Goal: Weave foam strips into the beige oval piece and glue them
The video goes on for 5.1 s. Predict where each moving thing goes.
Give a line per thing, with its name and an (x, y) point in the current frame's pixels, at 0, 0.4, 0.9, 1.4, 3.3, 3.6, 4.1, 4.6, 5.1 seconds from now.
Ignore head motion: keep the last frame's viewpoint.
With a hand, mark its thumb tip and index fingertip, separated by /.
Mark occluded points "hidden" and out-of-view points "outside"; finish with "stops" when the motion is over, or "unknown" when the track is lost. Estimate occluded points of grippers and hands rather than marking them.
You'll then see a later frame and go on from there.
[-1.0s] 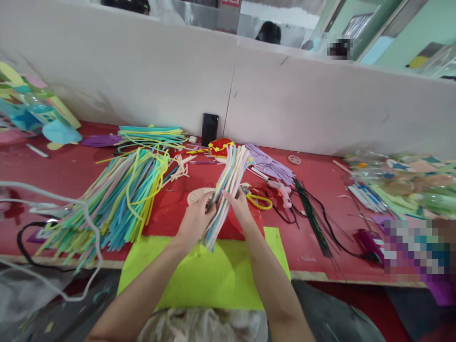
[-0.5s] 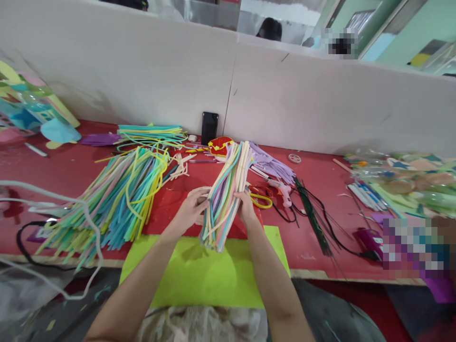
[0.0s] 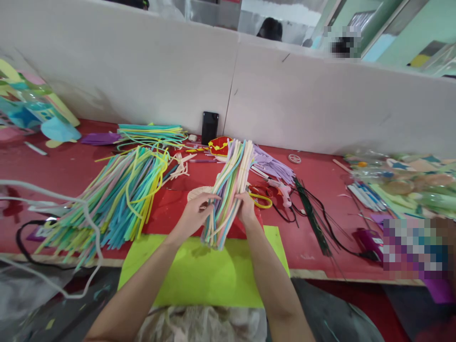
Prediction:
left hand: (213, 205)/(220, 199) (213, 204)/(216, 198) (225, 210)/(229, 200) (225, 209)/(225, 209) (216, 205)/(221, 200) (224, 206)/(222, 205) (216, 199)/(216, 203) (214, 199)/(218, 200) (214, 202)/(219, 189)

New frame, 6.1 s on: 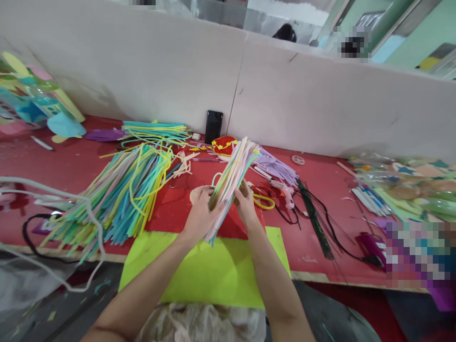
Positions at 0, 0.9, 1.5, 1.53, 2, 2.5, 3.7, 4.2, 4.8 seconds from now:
bundle of pastel strips: (229, 188) (222, 190) (227, 192) (227, 192) (229, 191) (231, 191) (234, 191) (238, 191) (246, 188)
left hand: (223, 202)/(218, 193) (217, 200)/(218, 191) (215, 195)/(218, 193) (216, 195)/(218, 194) (227, 204)/(223, 197) (226, 205)/(224, 199) (224, 194)/(226, 193) stops
right hand: (235, 188)/(237, 178) (232, 191)/(236, 176) (233, 190)/(239, 177) (233, 190)/(239, 177) (231, 194)/(230, 184) (232, 193)/(228, 185) (227, 193)/(233, 183) (230, 190)/(236, 181) (239, 188)/(245, 181)

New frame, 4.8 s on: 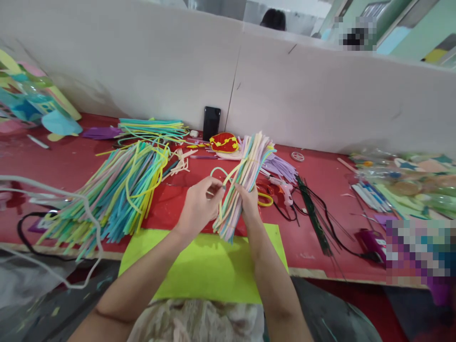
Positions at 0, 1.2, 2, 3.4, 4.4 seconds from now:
bundle of pastel strips: (243, 185) (272, 187) (273, 185) (233, 190) (233, 193)
pale yellow strip: (230, 176) (204, 191) (201, 196) (178, 194) (178, 194)
bent mint green strip: (217, 169) (250, 156) (242, 150) (215, 178) (241, 186)
left hand: (222, 190)/(222, 188) (194, 193)/(196, 191) (191, 193)/(194, 189) (211, 206)/(214, 215) (219, 212)/(219, 222)
right hand: (235, 184)/(242, 178) (275, 180)/(269, 177) (276, 185)/(271, 182) (231, 196)/(226, 192) (236, 194)/(229, 192)

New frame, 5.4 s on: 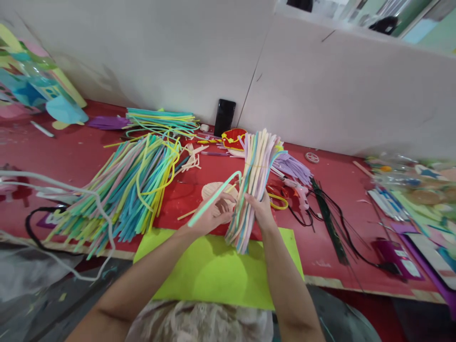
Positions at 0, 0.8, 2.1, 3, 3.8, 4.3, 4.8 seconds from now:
bundle of pastel strips: (252, 190) (265, 190) (268, 196) (195, 170) (142, 169) (153, 162) (153, 162)
bent mint green strip: (229, 181) (197, 168) (207, 172) (207, 172) (207, 172) (201, 168) (225, 127)
left hand: (233, 213)/(233, 197) (189, 174)/(200, 168) (192, 171)/(207, 168) (189, 194)/(180, 175) (151, 183)/(139, 163) (186, 176)/(185, 176) (204, 145)/(203, 144)
right hand: (244, 195)/(249, 185) (259, 190)/(258, 180) (272, 184)/(260, 179) (259, 185)/(270, 168) (251, 185)/(246, 176) (239, 191)/(233, 188) (237, 193)/(232, 189)

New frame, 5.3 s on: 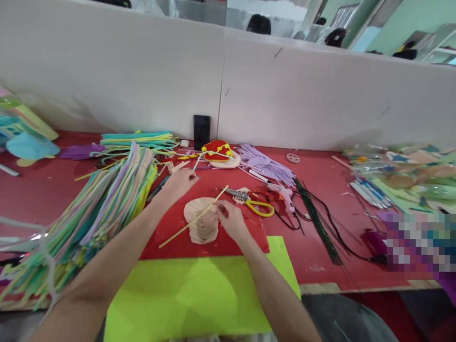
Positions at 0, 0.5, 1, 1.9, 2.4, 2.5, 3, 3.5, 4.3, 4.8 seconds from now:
pale yellow strip: (197, 219) (204, 212) (203, 202) (201, 197) (202, 197) (211, 197) (232, 198) stops
left hand: (198, 178)/(195, 181) (199, 215)/(196, 217) (197, 208)/(197, 209) (194, 204)/(197, 201) (196, 203)/(199, 202) (199, 206)/(203, 204) (203, 208)/(206, 207) (202, 207)/(205, 206) (196, 201)/(193, 200) (195, 207)/(193, 204)
right hand: (218, 210)/(213, 206) (224, 206)/(221, 202) (215, 212)/(214, 208) (248, 204)/(250, 199) (244, 196)/(245, 191) (233, 198)/(233, 186) (237, 198)/(232, 193) (214, 207)/(214, 208) (226, 197)/(231, 198) (226, 198)/(229, 199)

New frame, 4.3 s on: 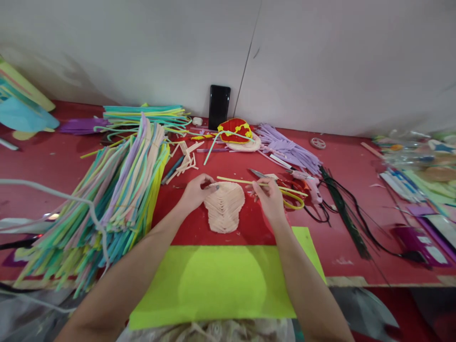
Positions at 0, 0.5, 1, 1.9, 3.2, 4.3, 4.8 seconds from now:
pale yellow strip: (256, 184) (258, 185) (256, 186) (250, 191) (243, 189) (246, 190) (251, 194)
right hand: (254, 183)/(258, 185) (254, 185)/(255, 185) (251, 185)/(252, 186) (250, 185)/(245, 180) (214, 126)/(228, 122) (229, 113)/(220, 109) unknown

